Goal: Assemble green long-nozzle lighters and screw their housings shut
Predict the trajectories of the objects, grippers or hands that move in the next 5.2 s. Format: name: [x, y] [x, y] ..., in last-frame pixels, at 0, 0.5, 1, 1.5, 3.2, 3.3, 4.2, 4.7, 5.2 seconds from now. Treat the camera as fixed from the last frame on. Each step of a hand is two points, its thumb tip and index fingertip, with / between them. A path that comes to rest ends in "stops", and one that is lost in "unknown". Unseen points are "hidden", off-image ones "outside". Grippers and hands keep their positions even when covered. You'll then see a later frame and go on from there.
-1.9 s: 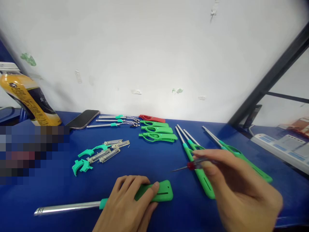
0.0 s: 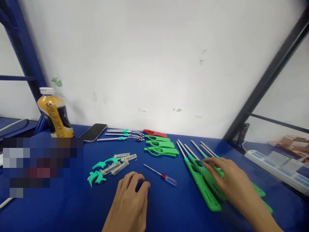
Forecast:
green lighter housing base half: [162, 151] [159, 151] [165, 154] [159, 199] [158, 205] [158, 205] [158, 205] [155, 203] [158, 199]
green lighter housing cover half: [163, 153] [160, 154] [165, 157] [160, 205] hidden hidden [169, 157] stops
metal nozzle tube with teal collar and wires: [120, 139] [120, 139] [120, 139] [120, 139] hidden hidden [127, 177] [115, 173] [127, 187]
left hand: [138, 189]/[149, 185] [141, 193]/[152, 189] [142, 192]/[151, 190] [132, 176]/[140, 166] [138, 186]/[149, 186] [138, 186]/[149, 186] [124, 180]/[137, 166] [114, 174]/[126, 163] [126, 187]/[137, 185]
right hand: [205, 162]/[203, 162] [164, 158]/[163, 151] [169, 162]/[166, 154] [162, 210]/[167, 200] unknown

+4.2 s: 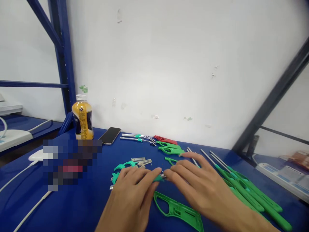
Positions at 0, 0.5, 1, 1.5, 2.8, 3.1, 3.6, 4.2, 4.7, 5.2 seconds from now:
green lighter housing base half: [179, 210] [175, 207] [176, 204] [177, 206] stops
metal nozzle tube with teal collar and wires: [155, 178] [146, 174] [151, 189] [143, 198] [149, 199] [147, 201] [149, 202] [150, 201] [150, 202] [146, 201]
left hand: [152, 181]/[163, 169] [145, 175]/[154, 165] [149, 189]/[159, 188] [139, 199]/[149, 200] [145, 193]/[154, 201] [141, 196]/[152, 200] [149, 194]/[150, 202] [149, 195]/[151, 205] [146, 198]/[153, 200] [121, 177]/[122, 170]
right hand: [174, 173]/[166, 177] [188, 217]/[185, 200] [184, 209]/[179, 198] [183, 208]/[178, 199] [184, 209]/[178, 199] [184, 208]/[178, 196] [184, 209]/[179, 199] [183, 205]/[182, 208] stops

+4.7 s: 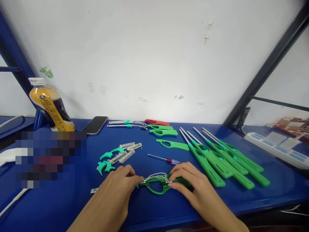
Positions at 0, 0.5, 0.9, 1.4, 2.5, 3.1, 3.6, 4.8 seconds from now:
green lighter housing base half: [166, 184] [165, 184] [165, 184] [165, 185] [169, 192] [169, 192] [168, 192] [168, 190]
teal plastic trigger: [109, 167] [109, 167] [108, 167] [129, 164] [160, 186] [161, 190] [159, 187] [158, 188]
left hand: [134, 181]/[142, 182] [105, 166]/[107, 159] [107, 165]/[109, 163] [137, 167]/[134, 161] [149, 179]/[152, 188] [149, 181]/[153, 193] [148, 179]/[152, 188] [141, 179]/[153, 185]
right hand: [169, 182]/[171, 186] [170, 181]/[171, 186] [170, 182]/[170, 185] [172, 181]/[171, 184] [172, 182]/[172, 187] [174, 186]/[172, 191] [172, 186]/[171, 189] [170, 190]/[170, 193]

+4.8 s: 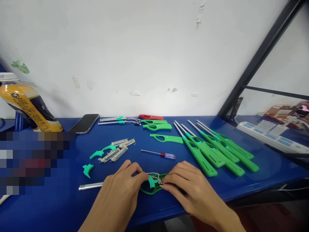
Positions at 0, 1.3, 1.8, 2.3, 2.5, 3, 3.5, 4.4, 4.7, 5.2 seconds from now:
left hand: [134, 176]/[147, 180] [143, 186]/[149, 189] [141, 185]/[148, 189] [142, 185]/[149, 184] [142, 186]/[149, 185] [143, 185]/[149, 184] [141, 184]/[147, 186] stops
right hand: [163, 185]/[163, 187] [165, 187]/[164, 192] [164, 185]/[164, 193] [161, 185]/[164, 189] [161, 185]/[162, 188] [160, 181]/[162, 189] stops

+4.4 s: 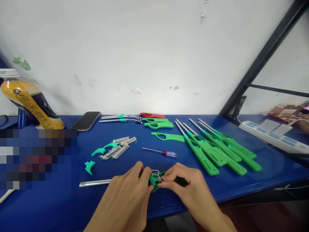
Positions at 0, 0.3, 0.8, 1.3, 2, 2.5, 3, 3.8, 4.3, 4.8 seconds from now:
metal nozzle tube with teal collar and wires: [125, 179] [124, 180] [124, 180] [124, 181] [122, 186] stops
left hand: [141, 182]/[149, 184] [142, 181]/[149, 183] [142, 181]/[148, 185] [141, 182]/[149, 187] [136, 172]/[147, 173] [138, 175]/[145, 181] [137, 176]/[145, 183] [135, 177]/[145, 185] [134, 177]/[145, 184] [133, 182]/[145, 189]
right hand: [157, 180]/[163, 188] [158, 181]/[162, 187] [160, 180]/[161, 188] [165, 178]/[162, 187] [161, 188]/[156, 177] [160, 185]/[157, 179] [161, 186]/[159, 181] [160, 186]/[158, 182] [161, 184]/[156, 181] [162, 184]/[159, 187]

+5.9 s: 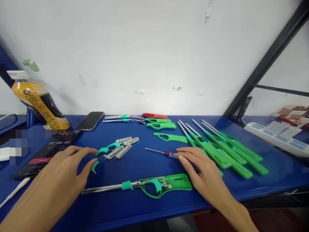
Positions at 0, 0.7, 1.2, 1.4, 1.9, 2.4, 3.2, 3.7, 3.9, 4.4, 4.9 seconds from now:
clear plastic fuel tank: [124, 151] [127, 152] [172, 185] [169, 182] [178, 160] [178, 161] [179, 160] [176, 171] [176, 172] [169, 176] [166, 180]
right hand: [181, 157]/[173, 157] [180, 158]/[173, 158] [176, 185]/[165, 170] [177, 183]/[167, 176] [183, 163]/[175, 157] [181, 163]/[174, 158] [181, 163]/[174, 158] [175, 172]/[171, 170] [174, 172]/[170, 171] [175, 175]/[166, 177] [174, 179]/[165, 184]

